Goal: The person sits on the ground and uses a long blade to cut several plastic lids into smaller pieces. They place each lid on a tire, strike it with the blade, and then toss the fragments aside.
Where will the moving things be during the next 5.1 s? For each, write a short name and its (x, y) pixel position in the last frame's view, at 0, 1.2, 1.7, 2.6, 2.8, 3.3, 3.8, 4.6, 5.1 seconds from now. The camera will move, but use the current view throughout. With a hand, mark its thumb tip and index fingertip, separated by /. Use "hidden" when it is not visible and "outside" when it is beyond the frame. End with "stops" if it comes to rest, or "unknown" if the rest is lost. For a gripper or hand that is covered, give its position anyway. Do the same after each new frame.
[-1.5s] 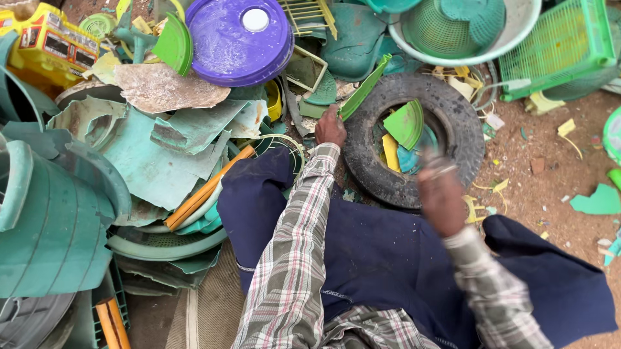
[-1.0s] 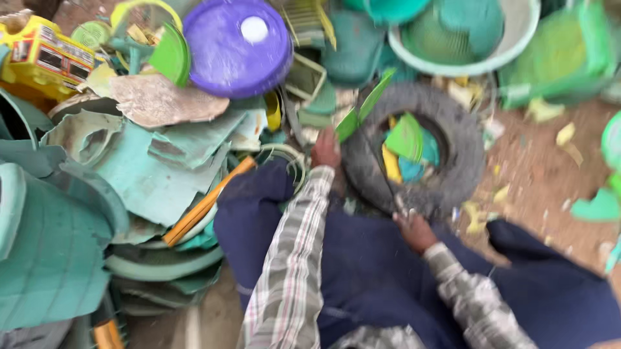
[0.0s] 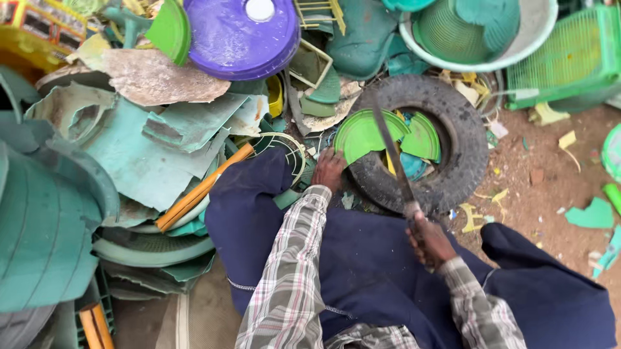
long machete with wrapped handle: (395, 165) (416, 171) (410, 174) (409, 190) (437, 183) (456, 182) (399, 181) (553, 140) (386, 121)
large bright green lid with a broken edge: (367, 132) outside (19, 8) stops
purple bucket lid with white cap: (240, 31) (241, 20) outside (204, 5) (311, 42) (371, 155) (361, 143) (370, 140) (371, 137)
left hand: (336, 165)/(344, 156) (257, 71)/(250, 48) (216, 9)/outside (219, 44)/(205, 29) (224, 71)/(229, 55) (333, 160)/(324, 157) (362, 180)/(346, 185) (343, 166)/(332, 173) (351, 162)/(333, 167)
right hand: (418, 212)/(409, 235) (420, 220)/(403, 234) (414, 214)/(398, 230) (409, 211)/(393, 225) (420, 210)/(401, 222) (429, 227)/(414, 238) (399, 220)/(405, 232) (517, 157)/(523, 140) (406, 183)/(410, 201)

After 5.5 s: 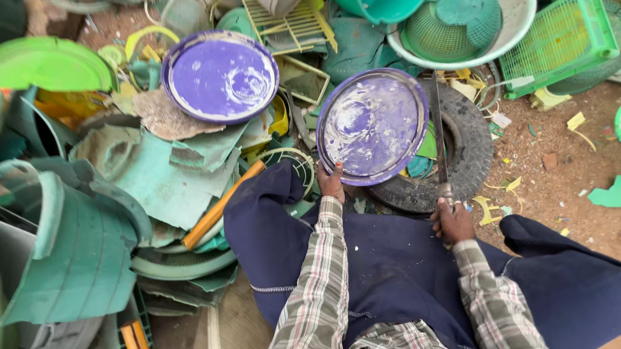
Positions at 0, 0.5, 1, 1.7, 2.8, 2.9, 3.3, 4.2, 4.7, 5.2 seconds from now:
long machete with wrapped handle: (441, 150) (467, 169) (470, 175) (472, 170) (501, 232) (501, 232) (501, 232) (501, 232) (451, 173) (422, 176)
purple bucket lid with white cap: (373, 127) (379, 157) (380, 164) (378, 164) (396, 168) (398, 171) (416, 188) (454, 139) (387, 146) (384, 146)
left hand: (341, 160)/(331, 150) (361, 194)/(370, 185) (364, 209)/(372, 198) (367, 213)/(373, 203) (408, 96)/(394, 112) (410, 94)/(397, 110) (379, 85)/(371, 93) (364, 95)/(350, 85) (354, 188)/(362, 176) (354, 165)/(343, 167)
right hand: (438, 195)/(437, 211) (436, 190)/(424, 200) (433, 199)/(428, 208) (435, 178)/(460, 172) (407, 155)/(422, 143) (412, 159)/(423, 148) (414, 242)/(415, 229) (469, 204)/(462, 187) (417, 209)/(447, 205) (436, 185)/(438, 179)

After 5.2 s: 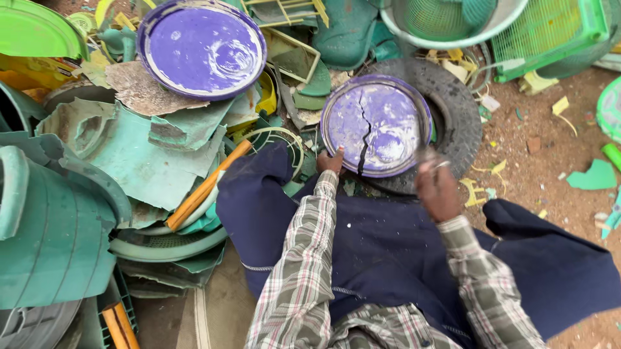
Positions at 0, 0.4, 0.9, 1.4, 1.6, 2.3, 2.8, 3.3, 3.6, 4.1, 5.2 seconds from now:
long machete with wrapped handle: (425, 145) (384, 124) (462, 115) (463, 127) (444, 134) (494, 102) (381, 130) (437, 101) (604, 128) (377, 142) (407, 113)
purple bucket lid with white cap: (376, 126) (378, 127) (397, 127) (405, 128) (405, 127) (363, 63) (371, 73) (374, 128) (364, 114) (362, 119) (364, 123)
purple half-lid fragment without cap: hidden (338, 124) (306, 52) (4, 117) stops
left hand: (344, 146)/(333, 148) (341, 144)/(332, 153) (299, 98)/(296, 98) (386, 157)/(359, 161) (386, 159)/(372, 159) (320, 88)/(320, 73) (328, 96)/(327, 81) (337, 159)/(344, 147) (332, 157)/(342, 144) (326, 164)/(337, 138) (331, 133)/(313, 134)
right hand: (428, 164)/(430, 159) (400, 162)/(410, 174) (448, 171)/(445, 187) (434, 180)/(430, 192) (422, 186)/(420, 197) (464, 131)/(457, 124) (380, 170)/(383, 181) (423, 166)/(419, 175) (527, 152)/(503, 141) (382, 186)/(394, 198) (409, 175)/(412, 192)

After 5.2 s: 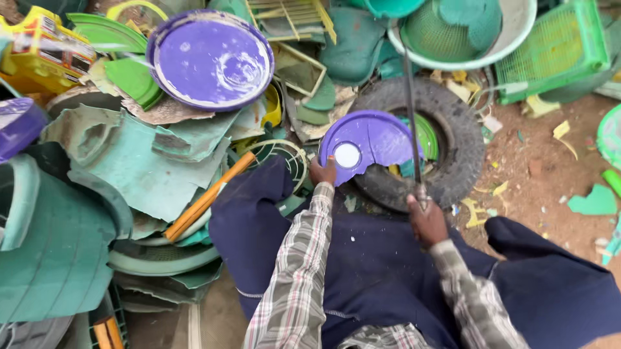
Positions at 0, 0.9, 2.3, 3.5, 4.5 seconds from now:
long machete with wrapped handle: (413, 136) (415, 131) (562, 167) (411, 180) (411, 180)
purple bucket lid with white cap: (369, 142) (366, 137) (320, 102) (408, 155) (410, 150)
left hand: (335, 150)/(316, 150) (336, 148)/(319, 144) (320, 140)/(326, 134) (371, 148)/(375, 130) (410, 136)/(396, 120)
right hand: (412, 197)/(415, 214) (411, 195)/(413, 215) (524, 183)/(504, 173) (438, 155)/(440, 130) (445, 167)/(454, 151)

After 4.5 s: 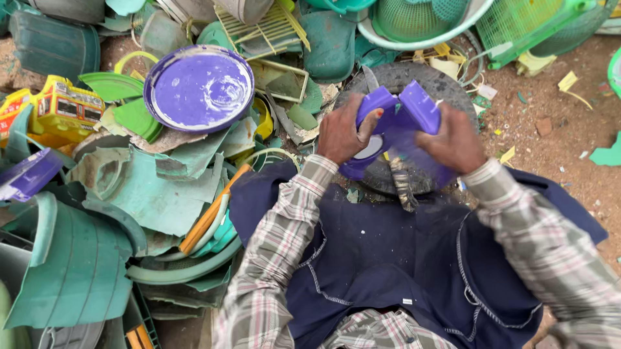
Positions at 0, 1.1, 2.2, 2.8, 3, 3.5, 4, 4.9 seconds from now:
long machete with wrapped handle: (391, 155) (391, 155) (391, 155) (375, 126) (385, 132) (393, 99) (372, 134) (432, 137)
purple bucket lid with white cap: (380, 128) (370, 109) outside hidden hidden hidden hidden hidden
purple bucket lid with white paint spots: (199, 89) (199, 89) (199, 89) (188, 83) (187, 80) (267, 30) (346, 133) (351, 138)
left hand: (375, 114)/(361, 103) (345, 105)/(340, 102) (10, 211)/(6, 192) (220, 113)/(208, 93) (212, 109)/(211, 97) (200, 71)/(209, 69) (314, 157)/(316, 159) (310, 142)/(303, 145)
right hand: (418, 137)/(424, 120) (475, 117)/(515, 88) (383, 136)/(377, 133) (383, 187)/(410, 166) (394, 183)/(408, 181) (392, 175)/(395, 182) (397, 198)/(403, 203) (432, 163)/(436, 153)

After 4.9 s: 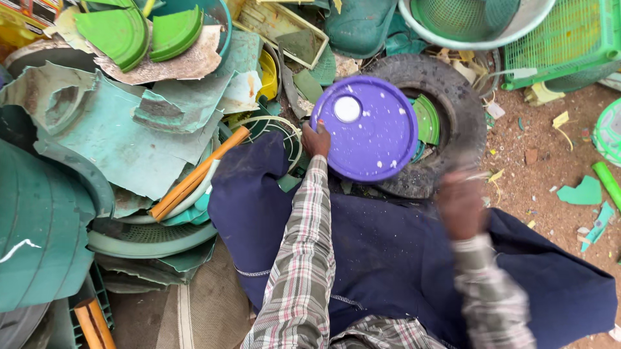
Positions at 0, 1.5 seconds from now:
long machete with wrapped handle: (464, 155) (433, 148)
purple bucket lid with white paint spots: (364, 128) (360, 109)
left hand: (321, 122)/(311, 122) (333, 106)/(335, 118)
right hand: (454, 180)/(460, 171) (445, 170)/(448, 172)

